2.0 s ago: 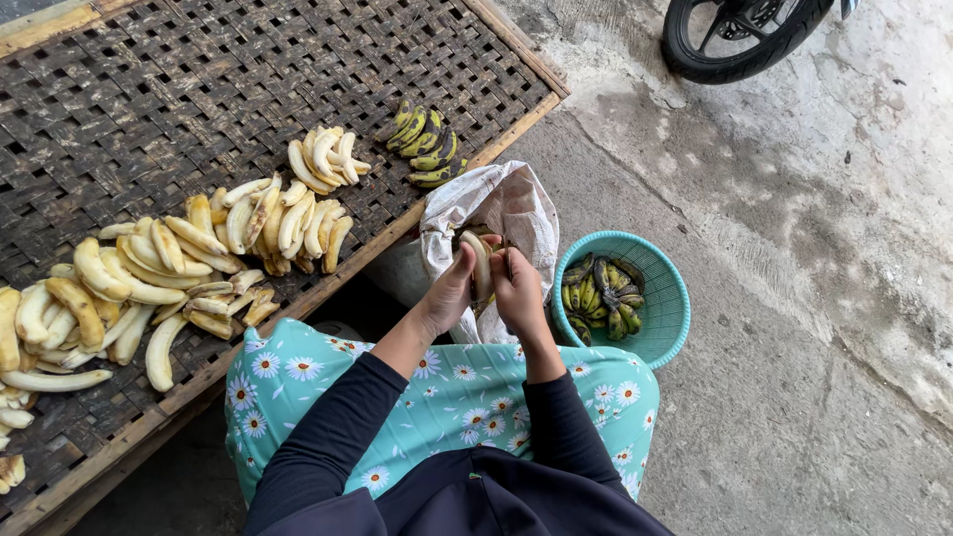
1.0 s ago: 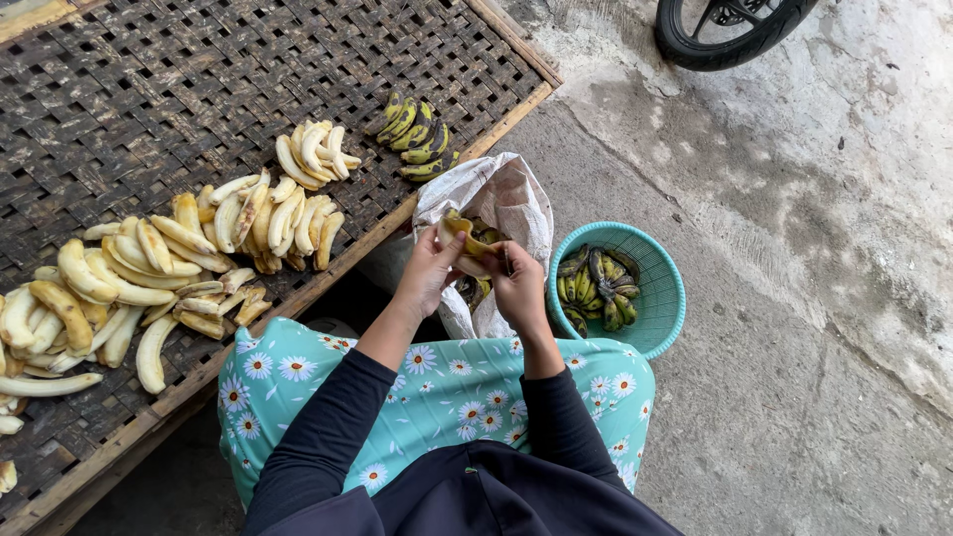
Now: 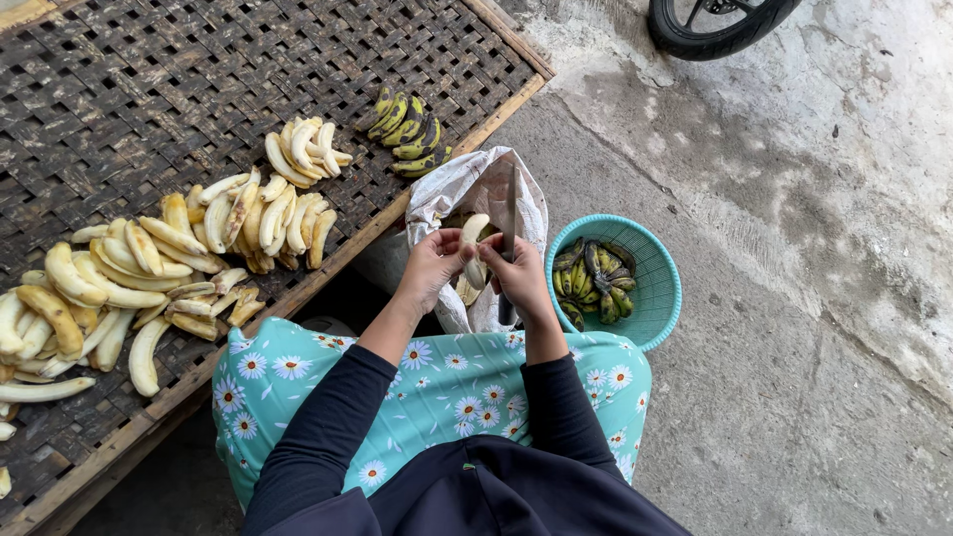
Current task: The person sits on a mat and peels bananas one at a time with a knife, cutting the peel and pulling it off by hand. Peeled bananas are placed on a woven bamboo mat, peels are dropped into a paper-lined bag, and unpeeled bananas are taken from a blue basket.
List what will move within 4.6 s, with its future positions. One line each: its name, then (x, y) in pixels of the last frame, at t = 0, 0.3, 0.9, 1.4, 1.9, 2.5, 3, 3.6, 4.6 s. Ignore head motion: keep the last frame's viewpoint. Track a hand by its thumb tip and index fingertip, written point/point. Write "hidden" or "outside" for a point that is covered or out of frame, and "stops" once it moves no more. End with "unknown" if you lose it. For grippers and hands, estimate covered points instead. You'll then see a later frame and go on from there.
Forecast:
kitchen knife with black handle: (509, 231) (506, 249) (540, 235) (550, 220) (541, 223) (540, 223) (416, 278) (413, 276) (438, 271)
small banana: (472, 243) (406, 210) (456, 222) (461, 225) (409, 243) (414, 245) (380, 239) (379, 241) (427, 262)
left hand: (471, 246)/(467, 233) (399, 203)/(401, 200) (458, 245)/(459, 221) (449, 225)/(442, 216) (388, 205)/(397, 199) (389, 211)/(400, 205) (335, 217)/(355, 200) (325, 217)/(348, 205) (394, 222)/(417, 223)
right hand: (482, 247)/(481, 251) (487, 258)/(489, 255) (522, 249)/(536, 247) (537, 228)/(539, 206) (533, 243)/(550, 203) (522, 249)/(549, 198) (430, 294)/(418, 255) (429, 294)/(415, 257) (442, 281)/(429, 243)

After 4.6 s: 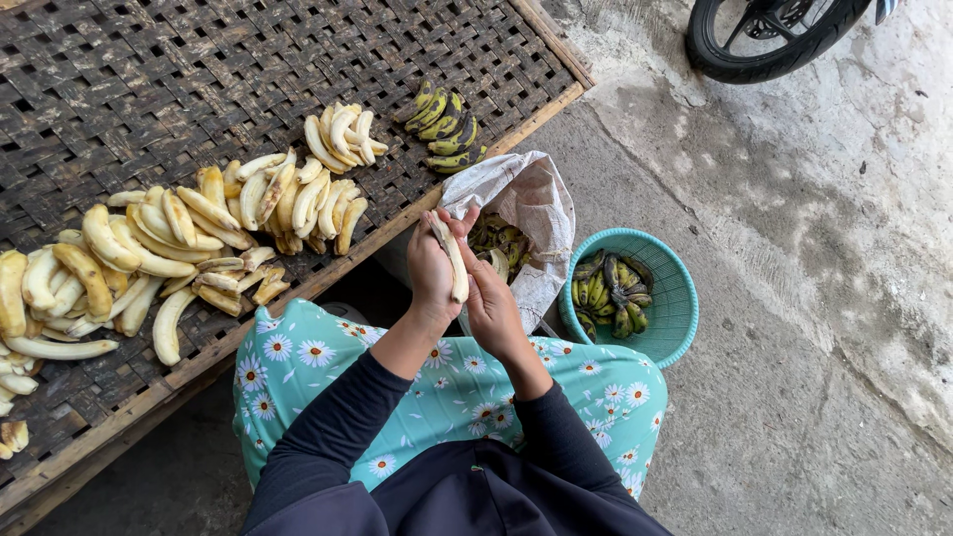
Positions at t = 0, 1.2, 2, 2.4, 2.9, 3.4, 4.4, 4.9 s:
kitchen knife with black handle: (463, 268) (577, 230) (550, 230) (524, 232) (532, 241) (531, 236) (518, 244) (516, 240)
small banana: (451, 258) (367, 128) hidden hidden hidden hidden hidden hidden
small banana: (415, 104) (415, 104) (468, 130) (500, 203) (491, 216) (470, 214) (483, 225) (486, 237)
left hand: (423, 215)/(446, 218) (411, 96)/(386, 77) (494, 141)/(481, 126) (503, 228)/(509, 210) (495, 244)/(510, 230) (443, 207)/(461, 192) (478, 227)/(482, 213) (480, 233)/(492, 225)
right hand: (466, 278)/(457, 240) (572, 253)/(598, 223) (543, 252)/(553, 222) (529, 256)/(545, 213) (542, 243)/(526, 254) (535, 233)/(525, 249) (505, 253)/(507, 240) (511, 251)/(515, 248)

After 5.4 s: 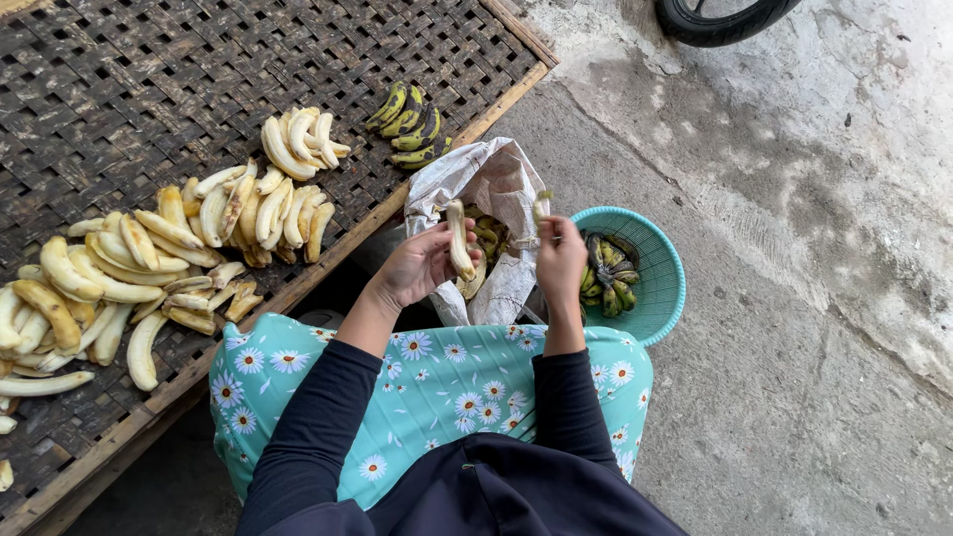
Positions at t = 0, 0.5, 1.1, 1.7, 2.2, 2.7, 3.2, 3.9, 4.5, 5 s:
kitchen knife with black handle: (541, 220) (504, 240) (514, 232) (532, 237) (531, 233) (414, 272) (423, 271) (424, 269) (443, 262) (461, 251)
small banana: (460, 243) (474, 254) (467, 244) (437, 234) (457, 237) (401, 233) (391, 227) (397, 228) (430, 252) (435, 244)
left hand: (451, 233)/(471, 226) (479, 255)/(483, 237) (471, 240)/(476, 241) (439, 218)/(455, 223) (445, 220)/(446, 202) (355, 199)/(379, 190) (344, 201)/(370, 186) (353, 198)/(381, 189) (395, 213)/(423, 208) (452, 216)/(454, 202)
right hand: (544, 221)/(541, 222) (486, 238)/(487, 233) (488, 236)/(484, 237) (514, 229)/(512, 227) (519, 227)/(496, 220) (431, 290)/(424, 247) (433, 286)/(421, 253) (436, 280)/(425, 248) (445, 274)/(436, 238) (456, 259)/(460, 220)

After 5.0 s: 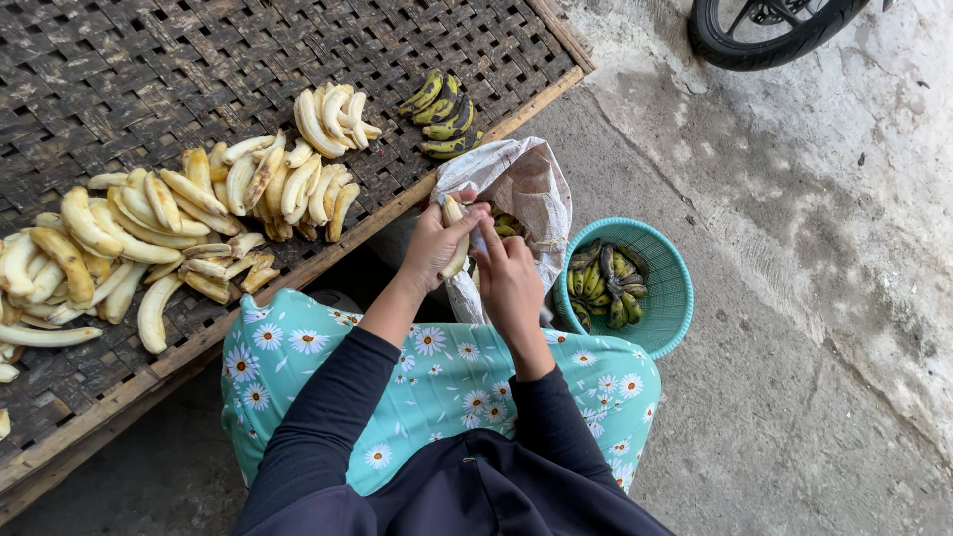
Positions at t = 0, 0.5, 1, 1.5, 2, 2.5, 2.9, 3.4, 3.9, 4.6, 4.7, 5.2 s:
kitchen knife with black handle: (481, 246) (553, 226) (557, 224) (535, 217) (517, 226) (521, 233) (519, 230) (532, 241) (527, 222) (531, 228) (541, 231) (518, 227)
small banana: (454, 235) (307, 115) hidden hidden hidden hidden hidden hidden hidden hidden hidden hidden
small banana: (451, 146) (451, 146) (455, 151) (476, 163) (486, 209) (454, 179) (474, 210) (488, 234) (494, 240) (484, 225) (460, 216) (469, 214)
left hand: (475, 210)/(477, 196) (332, 105)/(308, 66) (456, 150)/(460, 142) (486, 173)/(490, 156) (493, 231)/(508, 214) (438, 183)/(444, 159) (470, 214)/(470, 191) (476, 225)/(492, 219) (492, 244)/(500, 237) (473, 217)/(484, 220) (444, 204)/(462, 208) (470, 218)/(462, 198)
right hand: (476, 253)/(484, 215) (548, 245)/(575, 213) (554, 248)/(579, 220) (535, 238)/(549, 203) (521, 232)/(514, 221) (527, 227)/(515, 239) (509, 237)/(513, 224) (520, 234)/(523, 232) (504, 235)/(504, 226) (509, 234)/(503, 234) (522, 231)/(517, 230) (488, 242)/(492, 231)

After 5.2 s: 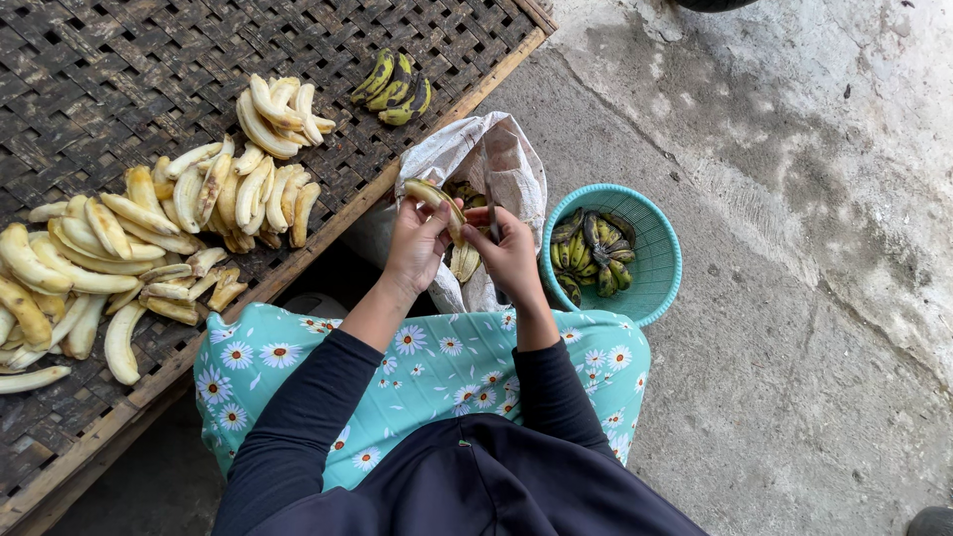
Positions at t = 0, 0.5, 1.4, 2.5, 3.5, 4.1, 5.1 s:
kitchen knife with black handle: (491, 208) (560, 187) (395, 254) (431, 247) (511, 197) (529, 192) (498, 195)
small banana: (436, 203) (453, 203) (376, 208) (417, 231) (261, 116) hidden hidden
small banana: (408, 107) (408, 107) (408, 107) (408, 107) (408, 107) hidden (435, 134)
left hand: (442, 204)/(432, 184) (445, 213)/(453, 203) (331, 176)/(358, 173) (380, 191)/(403, 194) (287, 113)/(260, 95) (420, 131)/(422, 92) (467, 155)/(451, 126)
right hand: (462, 227)/(466, 215) (538, 199)/(538, 196) (419, 276)/(407, 235) (434, 257)/(424, 221) (515, 223)/(532, 184) (530, 220)/(549, 183) (508, 226)/(515, 188)

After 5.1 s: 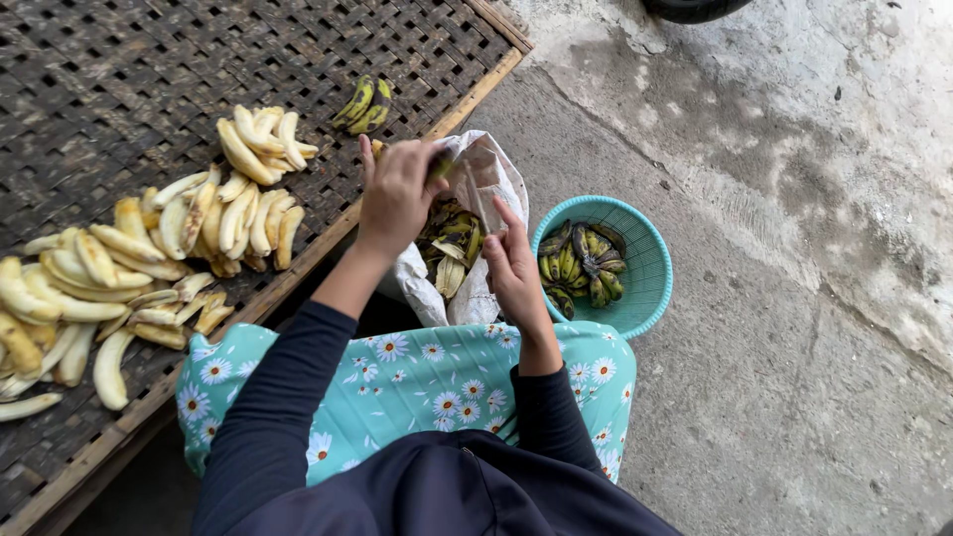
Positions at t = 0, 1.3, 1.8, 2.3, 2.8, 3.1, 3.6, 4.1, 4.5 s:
kitchen knife with black handle: (479, 211) (484, 236) (411, 278) (455, 263) (467, 234) (489, 220) (509, 227) (482, 221) (485, 220)
small banana: (414, 155) (384, 200) (420, 239) (425, 246) (420, 238) (449, 241) (376, 213) (451, 242) (450, 244)
left hand: (447, 174)/(430, 147) (362, 199)/(371, 180) (406, 208)/(428, 230) (417, 214)/(439, 228) (414, 219)/(433, 208) (441, 236)/(454, 224) (357, 205)/(366, 188) (458, 252)/(460, 228) (449, 243)/(453, 228)
right hand: (489, 242)/(496, 204) (488, 228)/(486, 227) (424, 294)/(411, 248) (449, 255)/(439, 228) (472, 229)/(468, 212) (462, 232)/(461, 234) (484, 226)/(484, 223) (462, 233)/(461, 227) (464, 231)/(460, 235)

